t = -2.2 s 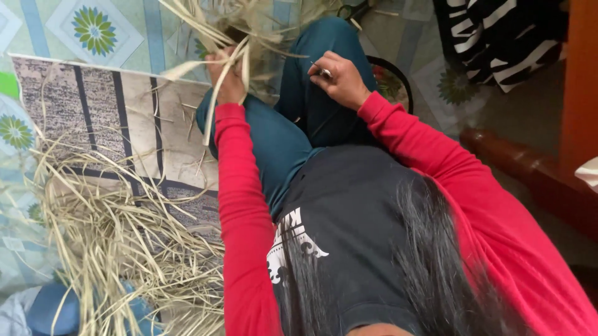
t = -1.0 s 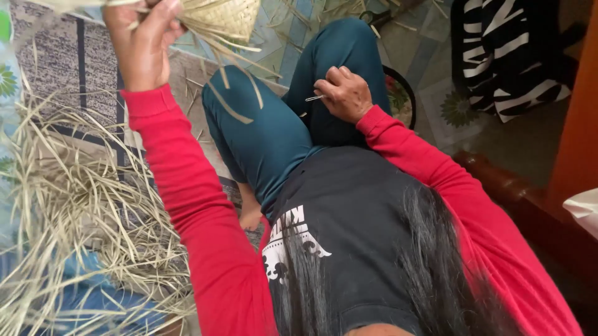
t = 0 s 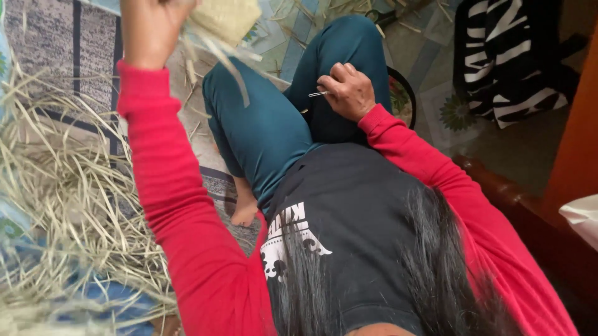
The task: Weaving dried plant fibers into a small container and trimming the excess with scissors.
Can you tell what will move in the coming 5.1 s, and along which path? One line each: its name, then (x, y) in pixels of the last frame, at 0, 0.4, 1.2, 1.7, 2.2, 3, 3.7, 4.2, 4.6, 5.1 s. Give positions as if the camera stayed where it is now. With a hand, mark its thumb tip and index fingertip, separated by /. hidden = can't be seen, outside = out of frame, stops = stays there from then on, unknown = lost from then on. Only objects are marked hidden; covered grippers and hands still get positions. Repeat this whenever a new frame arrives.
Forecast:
small woven fiber container: (227, 17) (214, 100) (209, 114) (217, 114) (255, 90) (326, 88) (312, 97) (319, 91) stops
small metal weaving tool: (319, 93) (317, 93) (295, 119) (261, 98) (313, 81) hidden hidden hidden hidden hidden
left hand: (194, 9)/outside (195, 108)/(190, 97) (203, 145)/(194, 141) (199, 139)/(170, 116) (213, 106)/(218, 98) (301, 105)/(272, 89) (324, 126)/(290, 99) (322, 121)/(314, 98) (324, 111)/(319, 93) (326, 106)/(322, 93)
right hand: (318, 84)/(322, 81) (323, 83)/(322, 84) (308, 118)/(305, 112) (256, 107)/(243, 87) (293, 119)/(279, 58) (336, 104)/(345, 65) (323, 130)/(315, 94) (327, 119)/(320, 97) (327, 106)/(326, 89) (329, 105)/(329, 92)

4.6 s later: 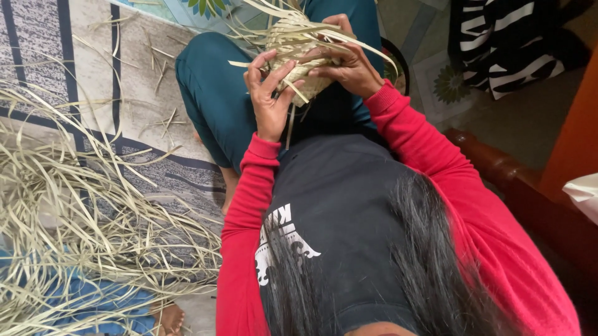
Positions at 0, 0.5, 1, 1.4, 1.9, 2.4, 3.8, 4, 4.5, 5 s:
small woven fiber container: (299, 58) (299, 57) (303, 53) (290, 47) (277, 63) (271, 65) (272, 63) (271, 62) (267, 49) (262, 27)
small metal weaving tool: hidden hidden (327, 35) (338, 28) (311, 59) (306, 55) (305, 56) (303, 54) (310, 42) (312, 52)
left hand: (306, 84)/(297, 63) (306, 78)/(300, 64) (291, 62)/(287, 42) (283, 53)/(263, 30) (272, 72)/(262, 36) (264, 73)/(264, 37) (271, 63)/(273, 49) (269, 61)/(274, 52) (258, 40)/(262, 26) (266, 37)/outside
right hand: (308, 77)/(304, 58) (311, 76)/(309, 61) (305, 47)/(298, 37) (304, 52)/outside (281, 88)/(281, 41) (276, 82)/(275, 46) (277, 66)/(276, 54) (277, 65)/(275, 54) (282, 53)/(281, 27) (272, 57)/(286, 14)

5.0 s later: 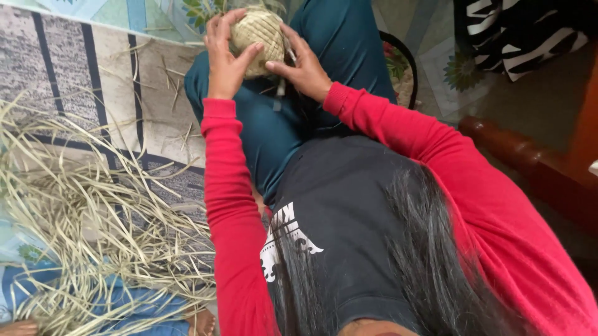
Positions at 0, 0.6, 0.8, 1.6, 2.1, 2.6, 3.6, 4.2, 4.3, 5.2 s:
small woven fiber container: (257, 39) (272, 76) (272, 81) (278, 84) (279, 82) (281, 79) (305, 51) (290, 93) (286, 90) (274, 86)
small metal weaving tool: (303, 58) (304, 71) (303, 72) (309, 80) (310, 79) (310, 75) (361, 42) (318, 73) (314, 75) (301, 81)
left hand: (262, 48)/(244, 13) (279, 100)/(252, 73) (277, 105)/(249, 75) (280, 99)/(271, 84) (274, 90)/(269, 77) (278, 85)/(277, 74) (305, 89)/(261, 53) (297, 118)/(267, 77) (291, 115)/(267, 75) (272, 98)/(265, 82)
right hand: (270, 66)/(280, 25) (284, 106)/(268, 71) (284, 109)/(268, 77) (287, 100)/(279, 87) (287, 96)/(281, 77) (287, 86)/(285, 76) (318, 76)/outside (297, 112)/(280, 72) (296, 112)/(278, 75) (276, 98)/(270, 84)

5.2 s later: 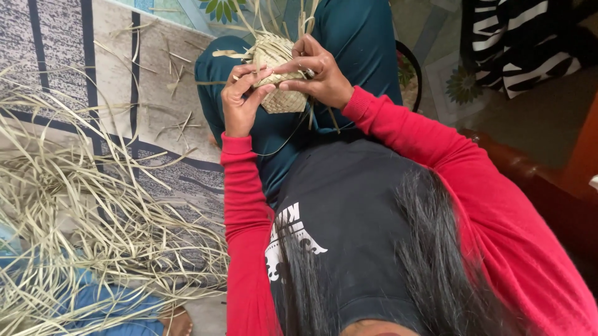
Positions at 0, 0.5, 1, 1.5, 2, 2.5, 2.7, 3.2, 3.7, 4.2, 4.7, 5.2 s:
small woven fiber container: (278, 77) (278, 74) (276, 67) (281, 63) (289, 45) (373, 3) (362, 13) (366, 16) (360, 13) (366, 10) (372, 1) outside
small metal weaving tool: (307, 73) (304, 69) (312, 62) (340, 62) (344, 47) hidden hidden hidden hidden hidden hidden hidden
left hand: (275, 89)/(270, 71) (271, 80)/(268, 69) (293, 101)/(253, 46) (283, 69)/(261, 37) (286, 72)/(250, 42) (349, 68)/(316, 45) (355, 61)/(316, 25) (351, 64)/(357, 45) (352, 64)/(352, 58) (354, 67)/(360, 48) (357, 39)/(359, 28) outside
right hand: (280, 88)/(275, 73) (277, 83)/(274, 72) (288, 91)/(279, 54) (316, 58)/(318, 45) (308, 72)/(304, 15) (367, 84)/(368, 28) (367, 68)/(364, 23) (359, 74)/(366, 38) (357, 71)/(361, 49) (361, 71)/(369, 38) (386, 54)/outside outside

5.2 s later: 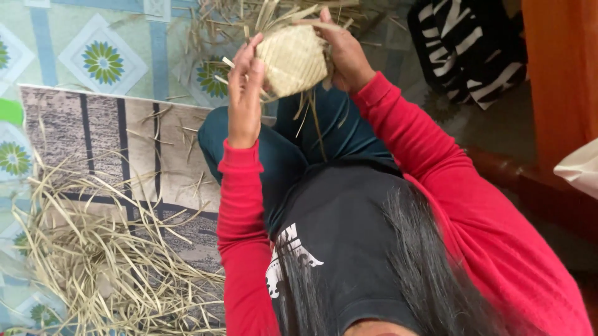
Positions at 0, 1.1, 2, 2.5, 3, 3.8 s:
small woven fiber container: (292, 60) (254, 65) (235, 76) (258, 101) (264, 99) (283, 129)
small metal weaving tool: hidden (276, 79) (260, 97) (253, 104) (261, 95) (361, 70)
left hand: (259, 64)/(260, 42) (303, 96)/(227, 49) (202, 119)/(155, 97) (279, 150)/(265, 124) (258, 76)/(230, 74) (276, 125)/(249, 110)
right hand: (320, 27)/(297, 24) (277, 74)/(269, 43) (282, 109)/(277, 103) (307, 100)/(296, 105) (321, 75)/(314, 73) (369, 68)/(373, 62)

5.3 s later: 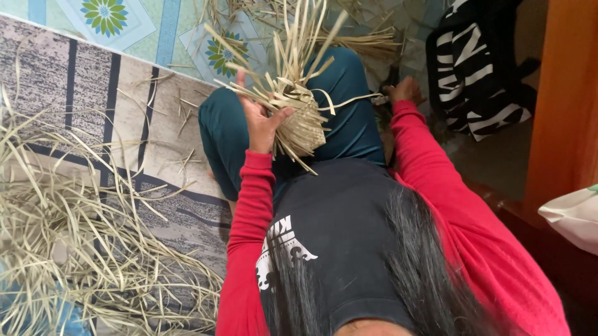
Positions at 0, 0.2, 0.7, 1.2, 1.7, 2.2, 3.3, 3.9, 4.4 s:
small woven fiber container: (297, 119) (298, 120) (285, 130) (288, 127) (285, 125) (289, 127) (293, 108) stops
black-handled scissors: (394, 75) (396, 74) (409, 64) (299, 72) (294, 84) (343, 87) (327, 84) (319, 89) (332, 101)
left hand: (294, 109)/(238, 73) (302, 106)/(270, 69) (251, 101)/(255, 103) (266, 91)/(261, 85) (210, 80)/(236, 88) (201, 88)/(230, 88) (224, 126)/(207, 127) (269, 125)/(262, 110) (284, 137)/(264, 111)
right hand: (391, 88)/(400, 88) (398, 85)/(410, 82) (412, 67)/(430, 64) (330, 91)/(326, 80) (325, 112)/(319, 91) (329, 132)/(319, 124) (309, 132)/(324, 82) (313, 133)/(319, 85) (306, 133)/(322, 92)

